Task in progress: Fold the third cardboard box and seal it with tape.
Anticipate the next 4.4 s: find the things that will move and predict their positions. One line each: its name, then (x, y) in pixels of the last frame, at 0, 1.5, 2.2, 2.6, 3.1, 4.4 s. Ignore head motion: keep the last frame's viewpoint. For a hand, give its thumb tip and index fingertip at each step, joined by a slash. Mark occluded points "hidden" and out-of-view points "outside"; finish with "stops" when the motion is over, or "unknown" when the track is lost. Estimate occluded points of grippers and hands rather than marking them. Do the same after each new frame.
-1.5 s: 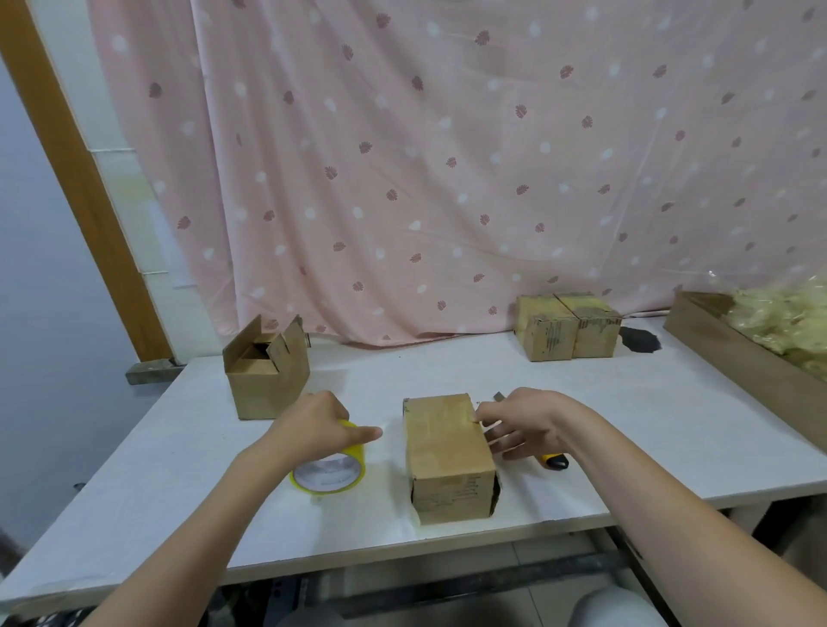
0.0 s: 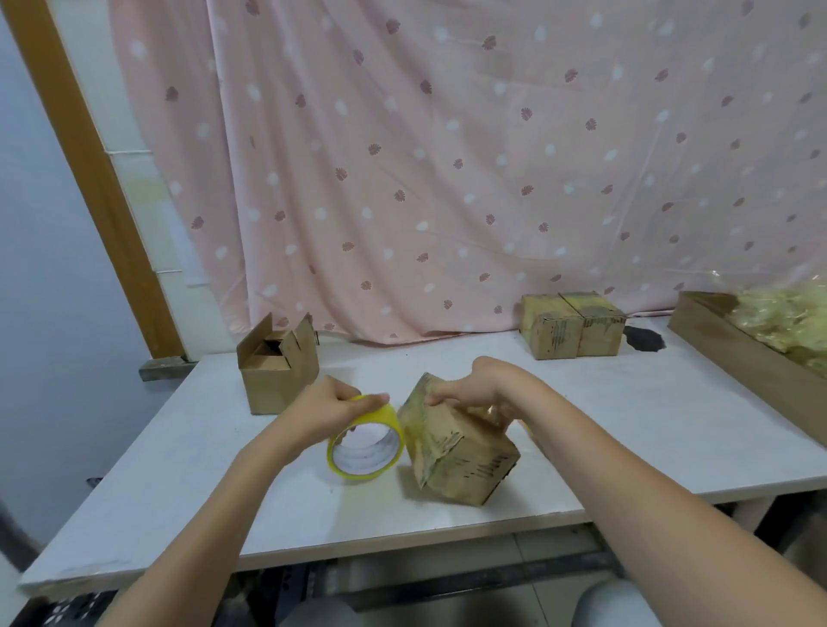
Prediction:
small taped cardboard box: (457, 442) (472, 452) (472, 450) (466, 449) (460, 441) (470, 448)
yellow tape roll: (366, 441) (400, 450) (390, 447) (364, 446) (382, 434) (392, 443)
left hand: (389, 394)/(344, 412) (431, 410)/(385, 420) (417, 408)/(364, 407) (412, 414)/(353, 408) (402, 389)/(349, 409) (434, 414)/(383, 402)
right hand: (425, 400)/(462, 401) (432, 421)/(465, 405) (441, 416)/(460, 406) (436, 413)/(455, 402) (449, 395)/(466, 382) (490, 412)/(491, 429)

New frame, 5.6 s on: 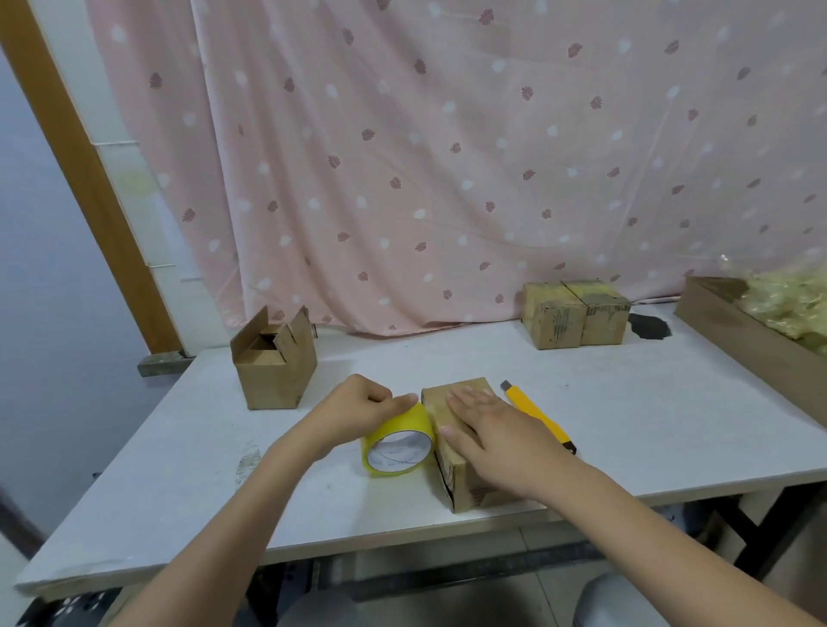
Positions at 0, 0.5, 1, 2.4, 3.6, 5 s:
yellow tape roll: (398, 441) (363, 458) (380, 454) (357, 429) (399, 441) (374, 432)
left hand: (416, 396)/(362, 399) (410, 419)/(356, 418) (430, 419)/(380, 414) (394, 388)/(339, 387) (409, 383)/(373, 410) (406, 392)/(353, 392)
right hand: (444, 424)/(447, 387) (448, 422)/(445, 387) (444, 407)/(475, 415) (451, 395)/(474, 414) (425, 409)/(461, 399) (467, 393)/(481, 410)

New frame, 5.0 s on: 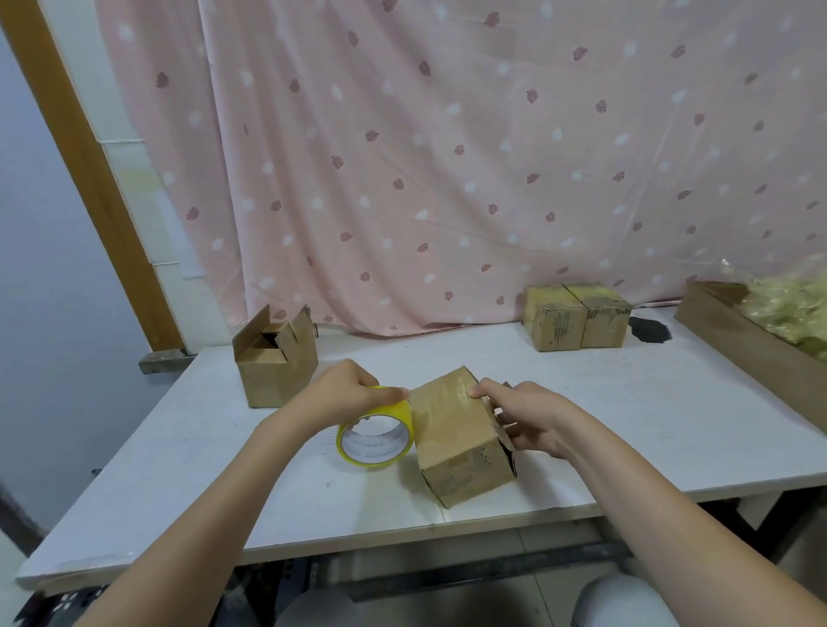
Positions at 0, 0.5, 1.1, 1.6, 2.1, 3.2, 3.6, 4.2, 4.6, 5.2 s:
small taped cardboard box: (461, 437) (455, 441) (454, 441) (447, 445) (448, 448) (463, 437) (467, 431) (475, 438) (476, 443) (466, 438)
yellow tape roll: (375, 430) (373, 422) (367, 428) (358, 448) (375, 454) (364, 435) (323, 444) (367, 455) (383, 455) (373, 431)
left hand: (408, 391)/(355, 391) (408, 391)/(373, 394) (398, 395)/(352, 389) (398, 416)/(350, 408) (404, 405)/(353, 419) (398, 395)/(343, 391) (370, 402)/(309, 395) (424, 426)/(370, 414) (437, 425)/(385, 417) (392, 386)/(340, 400)
right hand: (468, 393)/(481, 411) (454, 393)/(476, 400) (453, 411)/(473, 419) (452, 411)/(479, 411) (424, 413)/(443, 419) (437, 396)/(477, 389) (464, 394)/(485, 414) (489, 396)/(486, 387) (454, 392)/(476, 402) (456, 398)/(485, 404)

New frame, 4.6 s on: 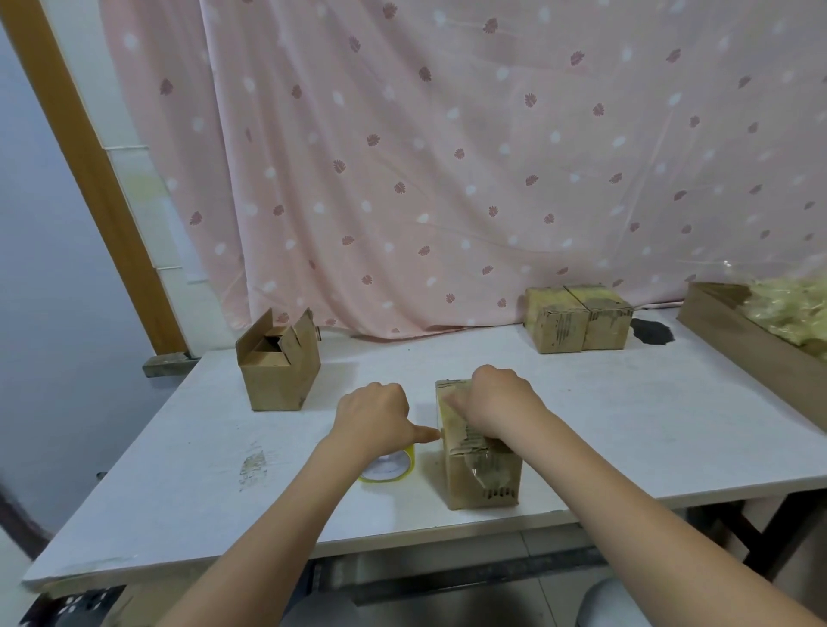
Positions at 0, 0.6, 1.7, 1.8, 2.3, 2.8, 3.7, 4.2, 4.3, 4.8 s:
small taped cardboard box: (478, 446) (467, 444) (458, 447) (461, 451) (447, 446) (450, 442) (467, 447) stops
yellow tape roll: (385, 458) (375, 434) (367, 449) (370, 450) (365, 447) (346, 431) (377, 447) (376, 442) (372, 447) (336, 460)
left hand: (439, 428)/(387, 420) (394, 389)/(342, 403) (412, 424)/(357, 420) (415, 424)/(360, 419) (386, 396)/(330, 405) (399, 390)/(339, 387) (429, 409)/(369, 408) (413, 407)/(360, 401) (407, 412)/(355, 405) (385, 413)/(329, 419)
right hand: (455, 395)/(478, 405) (458, 401)/(486, 406) (470, 410)/(474, 420) (441, 412)/(460, 409) (418, 408)/(453, 408) (441, 405)/(462, 417) (475, 417)/(489, 407) (429, 450)/(432, 395) (427, 452)/(423, 401) (426, 448)/(424, 400)

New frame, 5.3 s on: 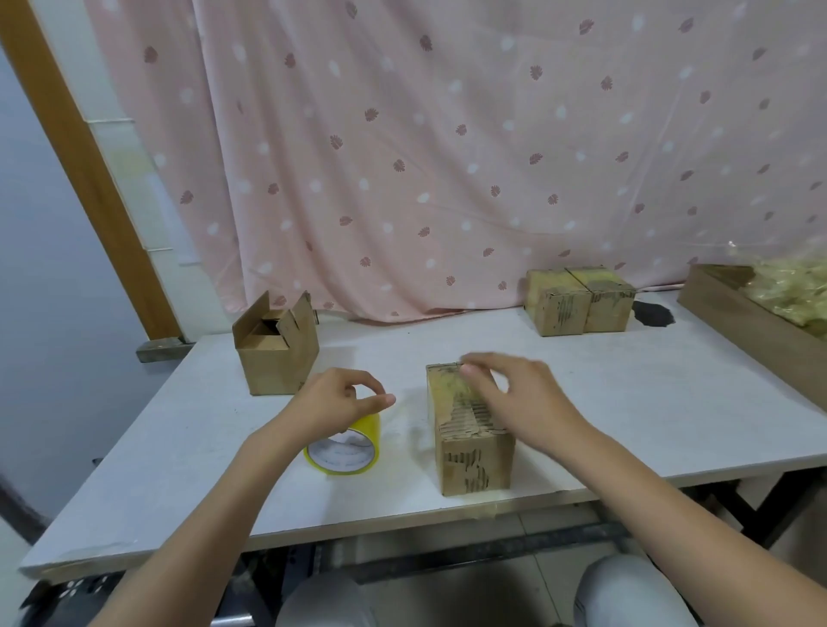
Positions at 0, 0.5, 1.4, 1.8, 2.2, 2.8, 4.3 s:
yellow utility knife: (548, 395) (540, 395) (391, 395) (392, 406) (397, 413) (418, 417) (521, 412)
left hand: (394, 394)/(382, 400) (377, 388)/(377, 411) (388, 400)/(380, 409) (387, 399)/(380, 408) (389, 402)/(384, 410) (391, 403)/(383, 412) (386, 416)/(369, 415)
right hand: (466, 368)/(459, 357) (535, 382)/(540, 390) (426, 383)/(420, 391) (432, 398)/(427, 405) (429, 397)/(436, 409) (447, 397)/(447, 415) (473, 341)/(478, 337)

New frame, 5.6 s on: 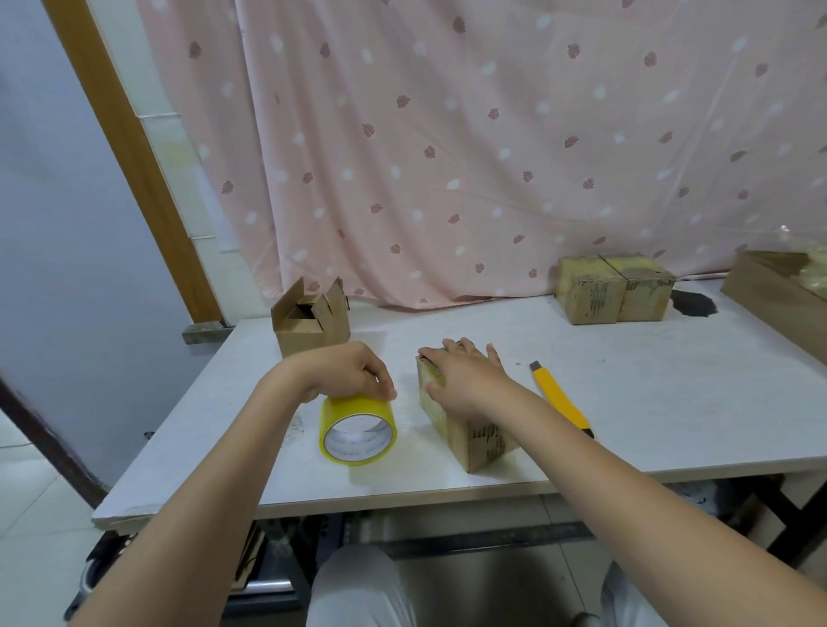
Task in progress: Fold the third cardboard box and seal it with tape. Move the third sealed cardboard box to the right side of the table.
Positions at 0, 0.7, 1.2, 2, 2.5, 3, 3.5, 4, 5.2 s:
small taped cardboard box: (467, 414) (478, 408) (484, 396) (491, 391) (502, 381) (502, 381) (502, 381) (496, 388) (506, 314)
yellow tape roll: (357, 429) (382, 391) (392, 399) (394, 394) (393, 395) (383, 398) (390, 392) (369, 393) (364, 387)
left hand: (399, 392)/(395, 398) (392, 346)/(389, 354) (401, 357)/(398, 365) (406, 391)/(404, 370) (402, 389)/(399, 364) (396, 385)/(380, 353) (382, 375)/(379, 360) (382, 407)/(394, 381) (487, 294)/(481, 311)
right hand: (429, 378)/(420, 343) (450, 372)/(468, 354) (458, 375)/(465, 341) (462, 370)/(470, 340) (421, 359)/(414, 349) (406, 365)/(398, 361) (408, 430)/(397, 391) (459, 339)/(447, 313) (507, 295)/(520, 310)

